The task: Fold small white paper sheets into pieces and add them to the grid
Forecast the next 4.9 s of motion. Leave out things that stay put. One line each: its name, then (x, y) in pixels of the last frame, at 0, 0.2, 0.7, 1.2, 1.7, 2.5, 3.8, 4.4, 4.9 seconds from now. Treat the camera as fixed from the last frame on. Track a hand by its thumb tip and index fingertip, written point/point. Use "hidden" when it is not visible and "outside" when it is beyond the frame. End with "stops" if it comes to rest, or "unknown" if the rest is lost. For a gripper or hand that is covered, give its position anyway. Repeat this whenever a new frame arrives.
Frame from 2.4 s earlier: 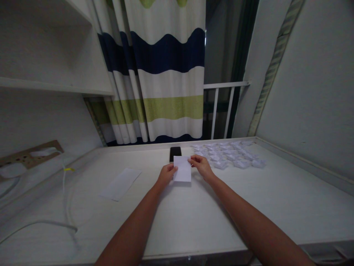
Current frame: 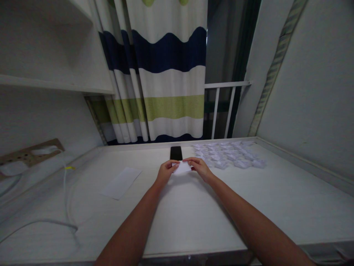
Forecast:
left hand: (180, 165)/(180, 164) (179, 165)/(178, 160) (184, 173)/(183, 165) (181, 165)/(181, 167) (180, 165)/(181, 165) (180, 165)/(181, 166) (180, 165)/(180, 167) (180, 165)/(180, 169) (183, 166)/(182, 170)

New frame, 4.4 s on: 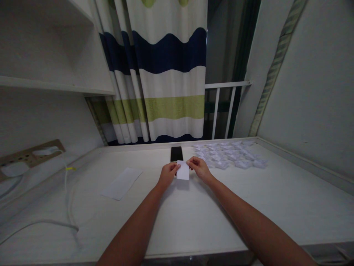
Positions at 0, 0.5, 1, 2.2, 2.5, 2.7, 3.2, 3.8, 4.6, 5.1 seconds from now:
right hand: (186, 162)/(189, 165) (190, 158)/(191, 162) (190, 158)/(191, 161) (187, 163)/(184, 161) (186, 165)/(183, 164) (187, 165)/(184, 164) (185, 166)/(186, 164) (185, 167)/(185, 166) (183, 167)/(184, 165) (185, 168)/(181, 169)

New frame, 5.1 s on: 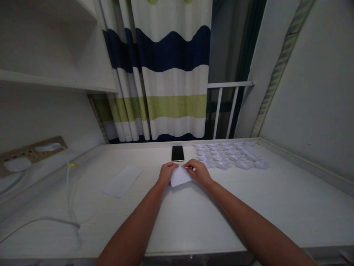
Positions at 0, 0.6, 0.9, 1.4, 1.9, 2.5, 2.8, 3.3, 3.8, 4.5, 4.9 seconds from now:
small white paper sheet: (181, 176) (178, 175) (178, 176) (178, 175) (180, 168) (183, 169) stops
left hand: (178, 165)/(178, 168) (178, 165)/(178, 166) (178, 165)/(178, 167) (179, 164)/(179, 165) (183, 166)/(181, 162) (186, 171)/(184, 166) (187, 173)/(185, 166) (187, 173)/(185, 167) (187, 173)/(185, 167) (186, 171)/(184, 165) (186, 170)/(184, 165)

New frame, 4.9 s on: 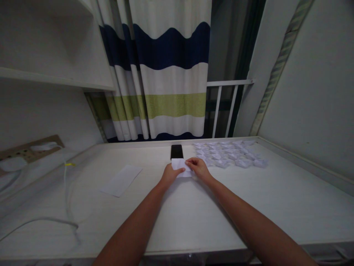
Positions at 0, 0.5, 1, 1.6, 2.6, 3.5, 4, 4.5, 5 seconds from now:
small white paper sheet: (183, 167) (181, 166) (179, 165) (179, 164) (186, 171) (186, 173) (186, 174) stops
left hand: (185, 169)/(183, 164) (183, 167)/(181, 163) (181, 165)/(178, 162) (180, 164)/(177, 162) (183, 164)/(185, 160) (186, 167)/(186, 162) (186, 168)/(184, 170) (186, 169)/(184, 171) (187, 171)/(184, 173)

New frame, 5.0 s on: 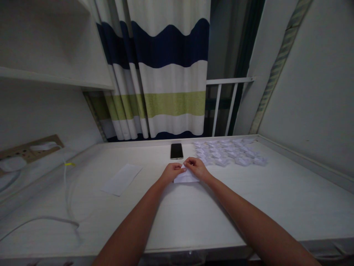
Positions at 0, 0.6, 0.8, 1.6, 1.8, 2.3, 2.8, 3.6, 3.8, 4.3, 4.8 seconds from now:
left hand: (187, 170)/(184, 172) (187, 171)/(185, 171) (187, 171)/(184, 172) (187, 171)/(184, 171) (187, 169)/(184, 170) (187, 168)/(184, 174) (186, 167)/(184, 173) (184, 163)/(186, 170) stops
right hand: (184, 163)/(184, 167) (183, 162)/(183, 168) (183, 163)/(183, 168) (183, 162)/(184, 166) (184, 160)/(184, 166) (185, 161)/(185, 164) (186, 161)/(187, 163) (188, 158)/(188, 160) (189, 157)/(189, 159) (183, 164)/(183, 166) (184, 161)/(184, 166)

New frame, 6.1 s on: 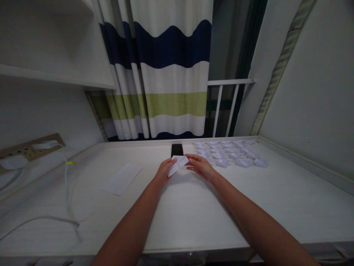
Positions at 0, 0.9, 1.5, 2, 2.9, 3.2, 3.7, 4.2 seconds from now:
small white paper sheet: (178, 164) (179, 170) (185, 163) (184, 164) (184, 162) (184, 162) stops
right hand: (189, 160)/(185, 156) (183, 170)/(181, 168) (189, 159)/(189, 162) (188, 159)/(189, 162) (188, 158)/(189, 159) (188, 158)/(190, 157) (187, 159)/(188, 158) (186, 160)/(187, 156)

